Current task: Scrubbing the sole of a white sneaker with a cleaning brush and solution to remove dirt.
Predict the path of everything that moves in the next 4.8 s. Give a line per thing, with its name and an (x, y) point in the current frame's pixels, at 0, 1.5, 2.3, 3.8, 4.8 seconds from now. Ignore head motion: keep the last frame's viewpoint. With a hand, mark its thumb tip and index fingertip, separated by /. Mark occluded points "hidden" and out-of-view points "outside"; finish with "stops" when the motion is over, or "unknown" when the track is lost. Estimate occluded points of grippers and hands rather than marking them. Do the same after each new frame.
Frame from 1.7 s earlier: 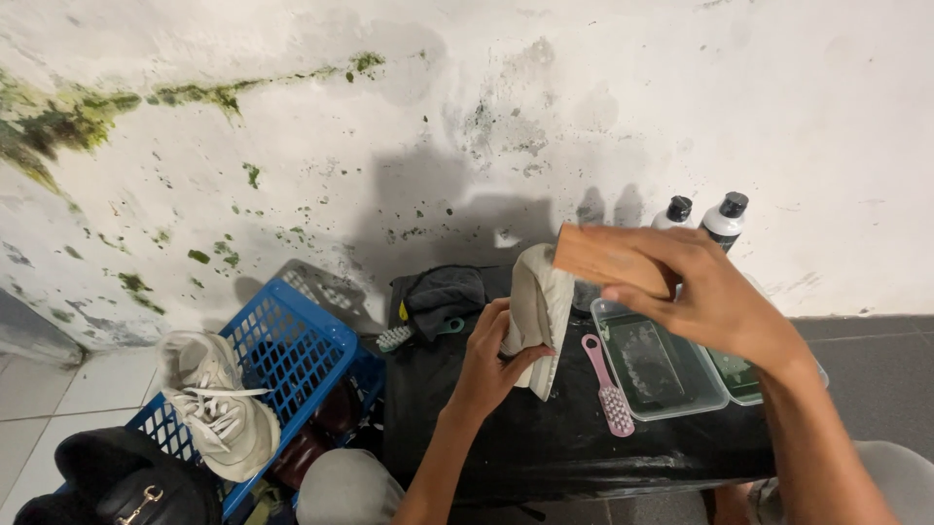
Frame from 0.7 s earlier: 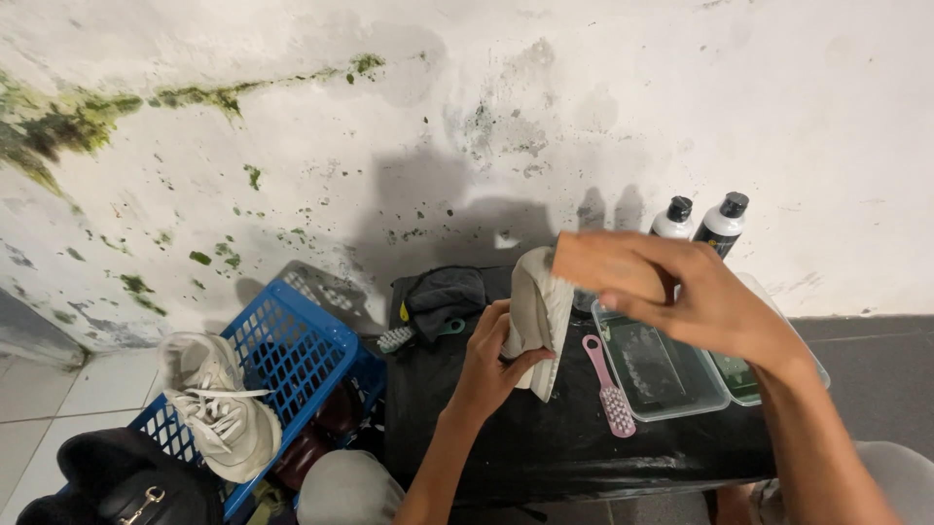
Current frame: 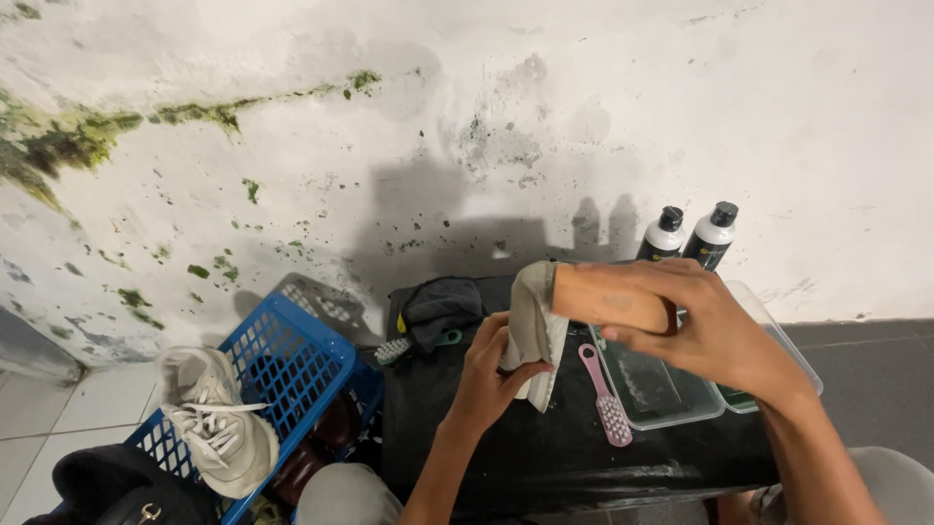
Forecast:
white sneaker with zigzag tread: (533, 330) (556, 333) (546, 334) (548, 332) (535, 328)
wooden cleaning brush: (613, 300) (627, 336) (628, 307) (624, 299) (610, 314)
right hand: (606, 350)/(590, 275) (614, 367)/(624, 301) (615, 332)/(613, 282) (615, 324)/(615, 268) (601, 347)/(594, 299)

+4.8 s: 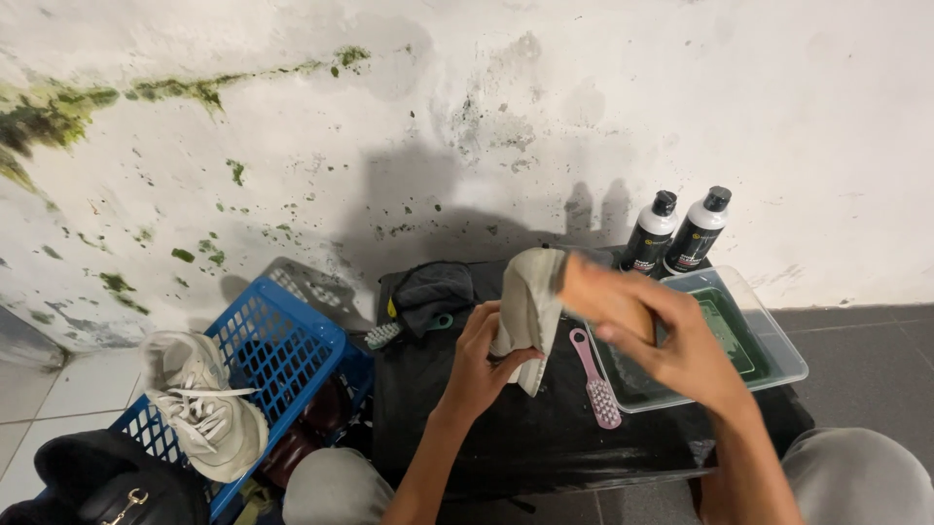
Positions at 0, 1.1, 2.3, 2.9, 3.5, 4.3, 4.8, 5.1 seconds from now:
wooden cleaning brush: (606, 299) (600, 288) (596, 288) (590, 302) (588, 306) (582, 316) (581, 316) (580, 328)
right hand: (596, 333)/(589, 284) (589, 317)/(587, 275) (583, 312)/(588, 265) (575, 329)/(578, 282) (570, 329)/(578, 289) (565, 335)/(575, 298) (563, 335)/(570, 302) (567, 344)/(568, 303)

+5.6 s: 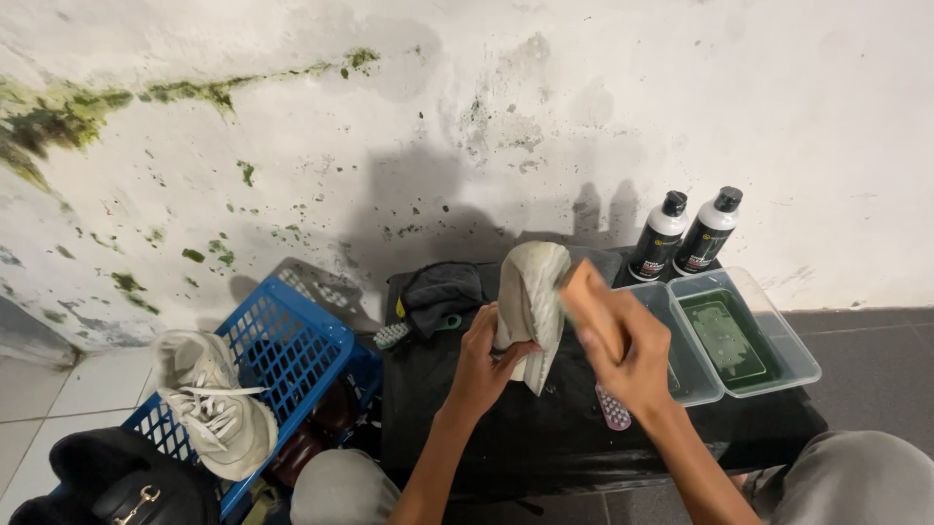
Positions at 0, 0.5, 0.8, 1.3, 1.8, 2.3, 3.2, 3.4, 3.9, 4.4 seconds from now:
wooden cleaning brush: (593, 309) (595, 318) (599, 318) (595, 328) (601, 311) (595, 337) (586, 338) (595, 320) (591, 327) (585, 353)
right hand: (584, 327)/(587, 291) (584, 332)/(592, 298) (585, 332)/(595, 298) (584, 344)/(590, 304) (595, 328)/(605, 295) (580, 355)/(587, 312) (572, 357)/(581, 313) (586, 334)/(589, 299) (581, 342)/(589, 310) (570, 370)/(574, 323)

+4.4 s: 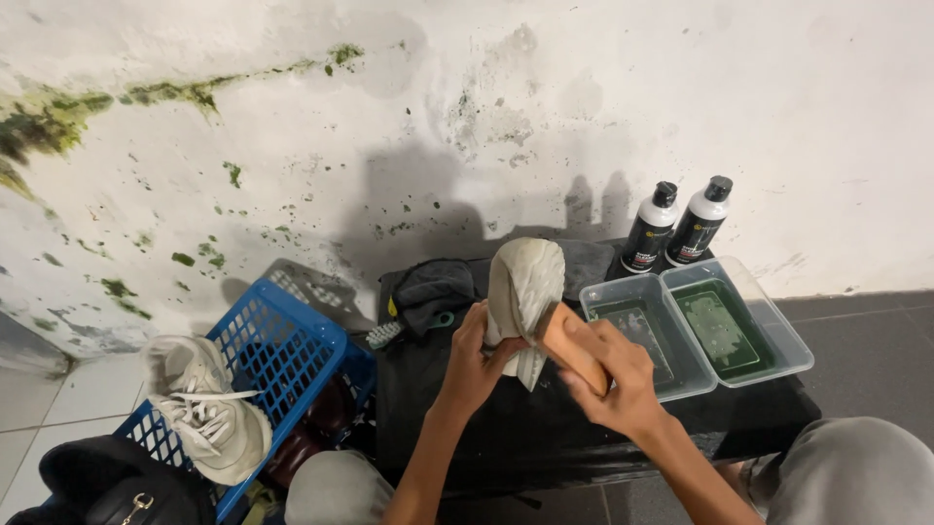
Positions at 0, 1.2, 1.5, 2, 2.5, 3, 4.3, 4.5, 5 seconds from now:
wooden cleaning brush: (574, 349) (572, 341) (573, 337) (580, 311) (572, 323) (717, 295) (598, 314) (582, 319) (578, 309)
left hand: (532, 337)/(520, 314) (524, 331)/(517, 316) (518, 330)/(516, 316) (509, 328)/(507, 305) (510, 326)/(501, 301) (511, 330)/(501, 303) (509, 312)/(490, 279) stops
right hand: (560, 367)/(563, 319) (559, 360)/(561, 317) (564, 354)/(568, 314) (570, 329)/(583, 295) (561, 341)/(570, 299) (700, 306)/(717, 279) (591, 326)/(596, 296) (563, 332)/(571, 300) (574, 321)/(575, 294)

